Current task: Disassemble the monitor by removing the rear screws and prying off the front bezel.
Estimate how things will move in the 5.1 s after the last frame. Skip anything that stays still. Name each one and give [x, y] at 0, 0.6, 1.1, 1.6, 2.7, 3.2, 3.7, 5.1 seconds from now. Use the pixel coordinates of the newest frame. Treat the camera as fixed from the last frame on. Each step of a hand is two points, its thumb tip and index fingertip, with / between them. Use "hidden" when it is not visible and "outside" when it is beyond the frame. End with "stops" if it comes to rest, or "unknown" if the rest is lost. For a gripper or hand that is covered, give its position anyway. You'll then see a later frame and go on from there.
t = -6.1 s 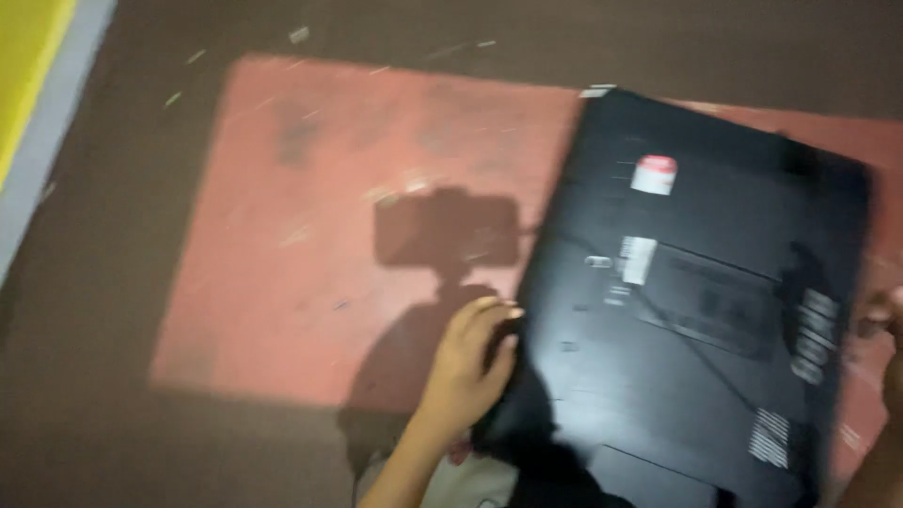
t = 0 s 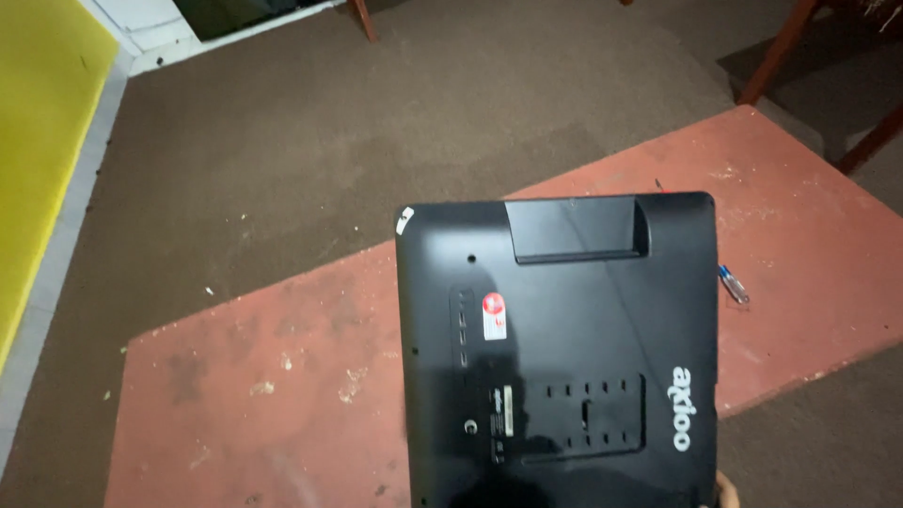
black Axioo monitor: hidden [568, 383] [571, 385] [574, 390] [420, 322] [471, 337] [460, 326] [477, 347]
black front bezel frame: hidden hidden hidden hidden hidden hidden [460, 326] [477, 347]

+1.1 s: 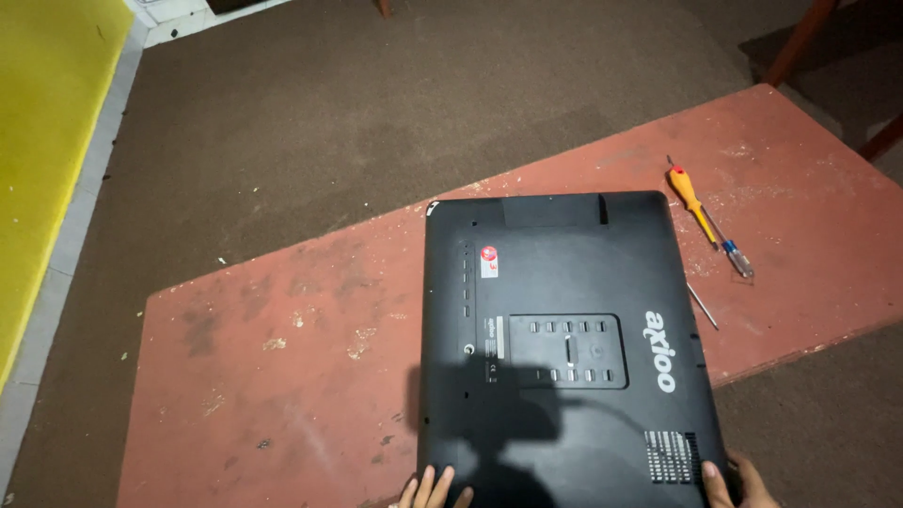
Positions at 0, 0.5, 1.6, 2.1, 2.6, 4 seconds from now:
black Axioo monitor: [567, 360] [569, 362] [421, 287] [470, 304] [459, 293] [476, 317]
black front bezel frame: hidden hidden hidden hidden [459, 293] [476, 317]
right hand: [707, 458]/[723, 451] [720, 446]/[734, 426] [489, 164]/[494, 142] [561, 147]/[573, 107] [640, 182]/[671, 161] [651, 215]/[651, 205]

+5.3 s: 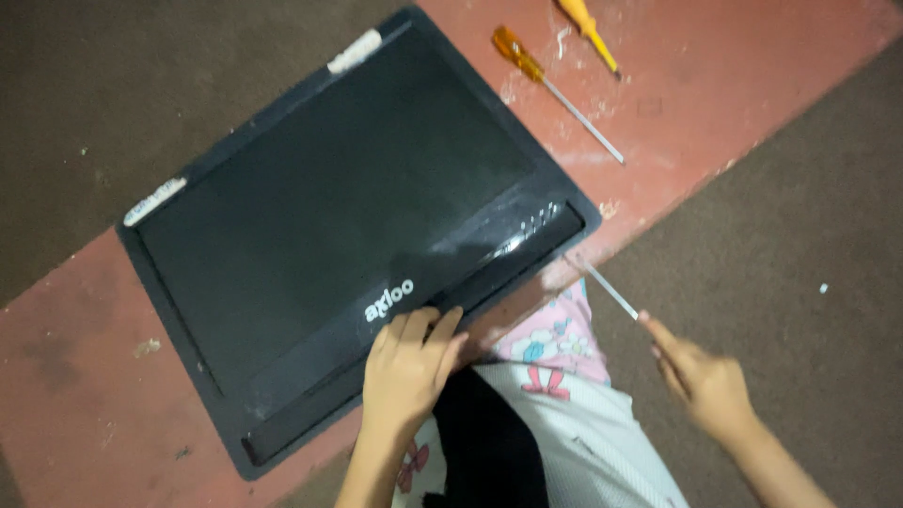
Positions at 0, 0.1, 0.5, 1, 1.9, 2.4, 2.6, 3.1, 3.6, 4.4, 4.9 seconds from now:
screwdriver with clear blue handle: [628, 306] [629, 304] [612, 295] [591, 280] [616, 272] [618, 275] [626, 279] [616, 245] [624, 256] [606, 259] [621, 292]
left hand: [462, 340]/[456, 314] [460, 340]/[454, 314] [459, 340]/[451, 315] [460, 336]/[453, 312] [454, 335]/[451, 312] [452, 333]/[450, 313] [451, 334]/[451, 314] [452, 336]/[451, 315] [448, 339]/[449, 317] [444, 348]/[443, 324] [356, 418]/[344, 397]
right hand: [660, 358]/[647, 324] [662, 352]/[647, 318] [640, 348]/[626, 299] [621, 332]/[601, 284] [654, 327]/[632, 279] [653, 332]/[634, 281] [661, 340]/[639, 280] [664, 300]/[628, 243] [673, 311]/[638, 257] [619, 302]/[617, 264] [637, 347]/[629, 302]

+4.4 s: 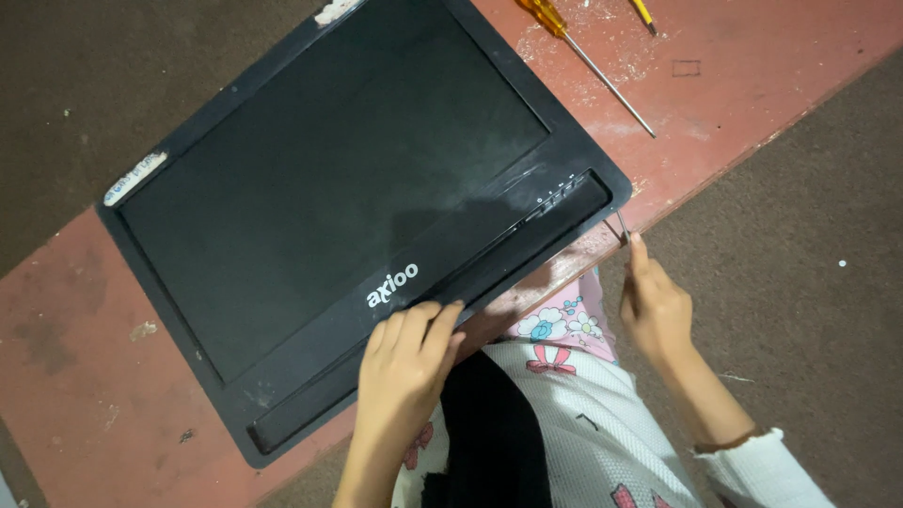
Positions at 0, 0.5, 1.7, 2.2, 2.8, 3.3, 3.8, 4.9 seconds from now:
black Axioo monitor: [360, 214] [347, 222] [358, 236] [357, 232] [355, 233] [354, 231] [345, 239] [288, 248]
black front bezel frame: [360, 214] [350, 220] [359, 235] [357, 232] [355, 232] [369, 222] [361, 226] [282, 215]
screwdriver with clear blue handle: [626, 234] [643, 270] [524, 359] [531, 368] [522, 347] [513, 336] [510, 337] [470, 336]
left hand: [453, 334]/[452, 308] [360, 404]/[348, 382] [408, 397]/[400, 410] [411, 396]/[405, 392] [406, 398]/[402, 395] [414, 403]/[402, 389] [392, 429]/[378, 415] [303, 453]/[284, 431]
right hand: [637, 280]/[638, 240] [655, 328]/[650, 282] [569, 388]/[537, 365] [614, 425]/[539, 378] [589, 390]/[533, 352] [552, 360]/[514, 339] [567, 361]/[512, 344] [520, 349]/[473, 339]

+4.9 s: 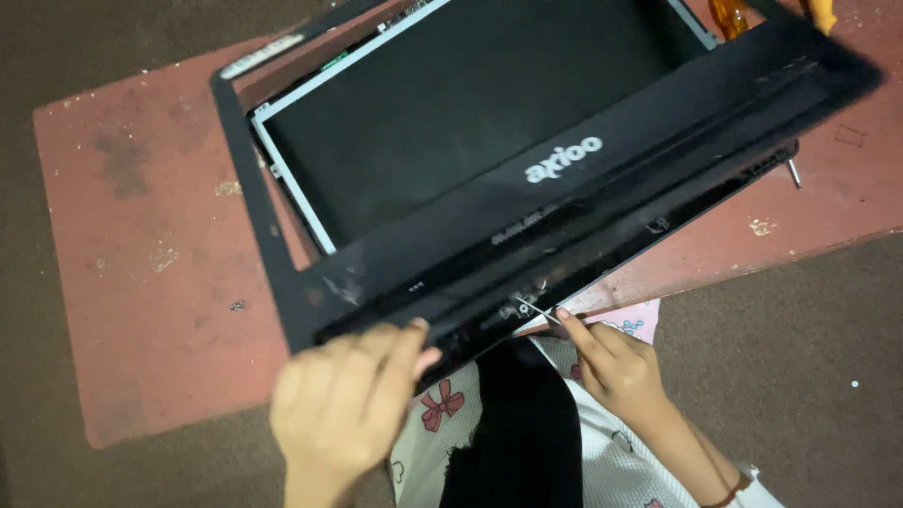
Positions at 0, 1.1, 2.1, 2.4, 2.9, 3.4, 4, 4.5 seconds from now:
black Axioo monitor: [501, 148] [523, 156] [535, 125] [522, 134] [519, 163] stops
black front bezel frame: [515, 113] [524, 150] [537, 120] [522, 135] [524, 164] [521, 170] [519, 147] [516, 178]
screwdriver with clear blue handle: [547, 315] [819, 223] [799, 107] stops
left hand: [435, 350]/[421, 323] [472, 358]/[463, 344] [347, 281]/[304, 252] [333, 274]/[296, 237] [305, 249]/[301, 219] [309, 250]/[316, 225] [308, 260]/[316, 233] [306, 251]/[315, 223]
right hand: [601, 343]/[566, 316] [798, 298]/[838, 237] [823, 110]/[824, 76] [785, 163]/[794, 138] [761, 263]/[786, 233] [767, 253]/[796, 237] [756, 214]/[777, 181] [744, 261]/[766, 238]

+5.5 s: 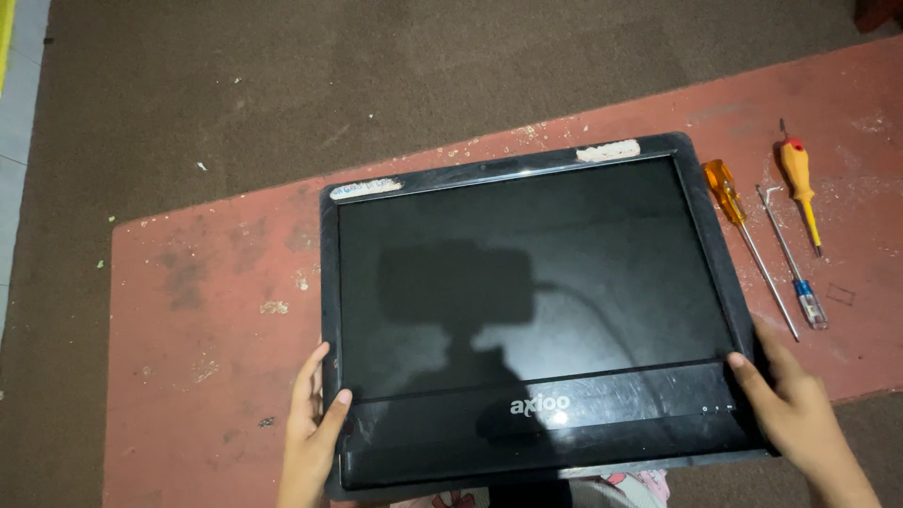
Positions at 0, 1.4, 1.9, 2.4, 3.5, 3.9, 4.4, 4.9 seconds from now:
black front bezel frame: [536, 313] [540, 315] [537, 315] [536, 317] [537, 319] [540, 317] [537, 324] [538, 333]
left hand: [346, 387]/[324, 347] [354, 394]/[344, 353] [354, 397]/[346, 357] [356, 409]/[350, 367] [366, 421]/[357, 380] [366, 416]/[357, 379] [364, 436]/[352, 395] [364, 440]/[356, 399]
right hand: [736, 359]/[745, 320] [744, 365]/[766, 327] [741, 365]/[756, 320] [737, 363]/[757, 318] [741, 361]/[761, 317] [754, 367]/[778, 319] [755, 375]/[777, 323] [749, 378]/[774, 325]

